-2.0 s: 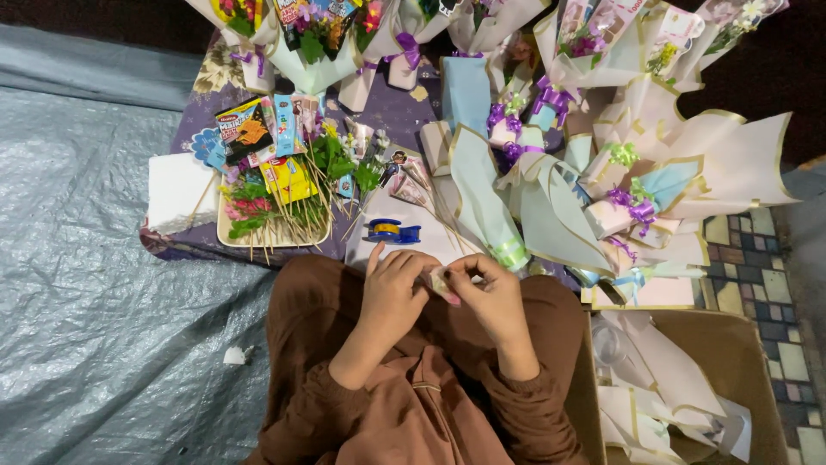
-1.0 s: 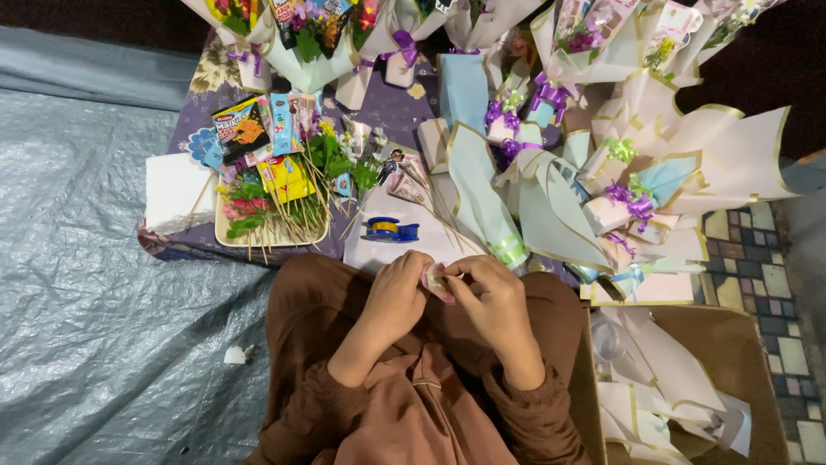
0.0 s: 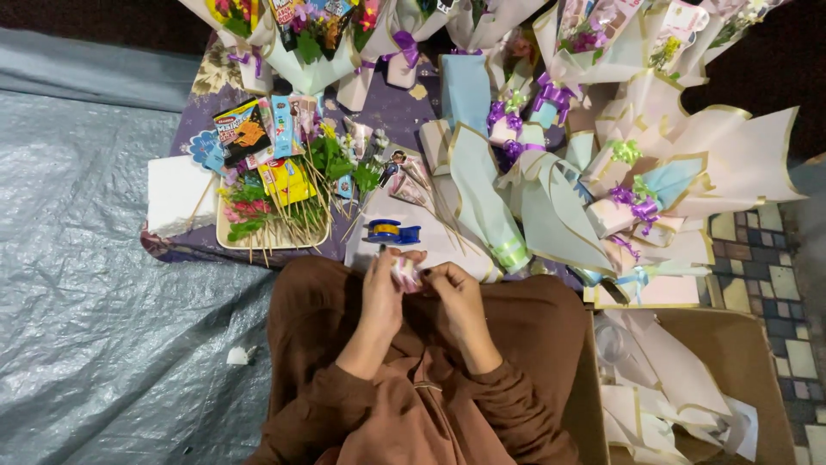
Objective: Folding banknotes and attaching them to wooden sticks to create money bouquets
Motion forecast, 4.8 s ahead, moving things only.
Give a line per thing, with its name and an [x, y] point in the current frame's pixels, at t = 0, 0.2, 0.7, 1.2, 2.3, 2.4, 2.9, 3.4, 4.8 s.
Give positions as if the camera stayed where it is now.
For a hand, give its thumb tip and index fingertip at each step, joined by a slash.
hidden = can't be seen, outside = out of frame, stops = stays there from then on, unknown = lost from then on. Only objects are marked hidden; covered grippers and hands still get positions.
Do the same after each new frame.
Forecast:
folded pink banknote: [407, 273] [378, 243] [391, 203] [406, 203] [404, 204] [405, 204] [398, 204] [402, 231] [397, 261]
left hand: [390, 252]/[395, 254] [358, 221]/[368, 229] [386, 179]/[393, 185] [393, 184]/[396, 194] [391, 183]/[391, 193] [391, 184]/[391, 193] [387, 173]/[394, 181] [387, 209]/[394, 213] [421, 250]/[418, 247]
right hand: [430, 273]/[427, 274] [443, 254]/[437, 250] [420, 240]/[411, 230] [413, 238]/[418, 228] [418, 239]/[427, 240] [416, 238]/[424, 240] [429, 233]/[428, 234] [423, 242]/[436, 202] [436, 260]/[431, 248]

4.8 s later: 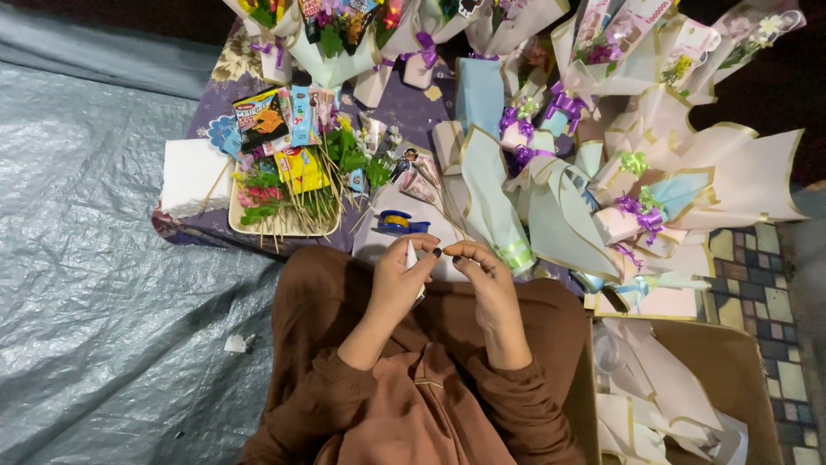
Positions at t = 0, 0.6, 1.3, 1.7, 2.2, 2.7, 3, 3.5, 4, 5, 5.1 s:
folded pink banknote: [413, 262] [407, 262] [415, 272] [416, 275] [423, 280] [429, 280] [431, 282] [434, 283] [436, 286] [429, 291] [429, 290]
left hand: [438, 253]/[434, 249] [427, 245]/[429, 240] [404, 244]/[408, 244] [408, 248]/[410, 249] [413, 256]/[417, 255] [415, 256]/[421, 255] [414, 254]/[421, 256] [417, 256]/[420, 258] [420, 257]/[424, 257] [411, 256]/[423, 270] [410, 255]/[421, 267]
right hand: [452, 263]/[448, 251] [443, 257]/[449, 247] [454, 276]/[458, 277] [448, 288]/[449, 288] [446, 289]/[447, 291] [450, 287]/[449, 289] [450, 289]/[448, 290] [444, 287]/[447, 290] [438, 286]/[447, 289] [438, 288]/[435, 288] [442, 289]/[435, 284]

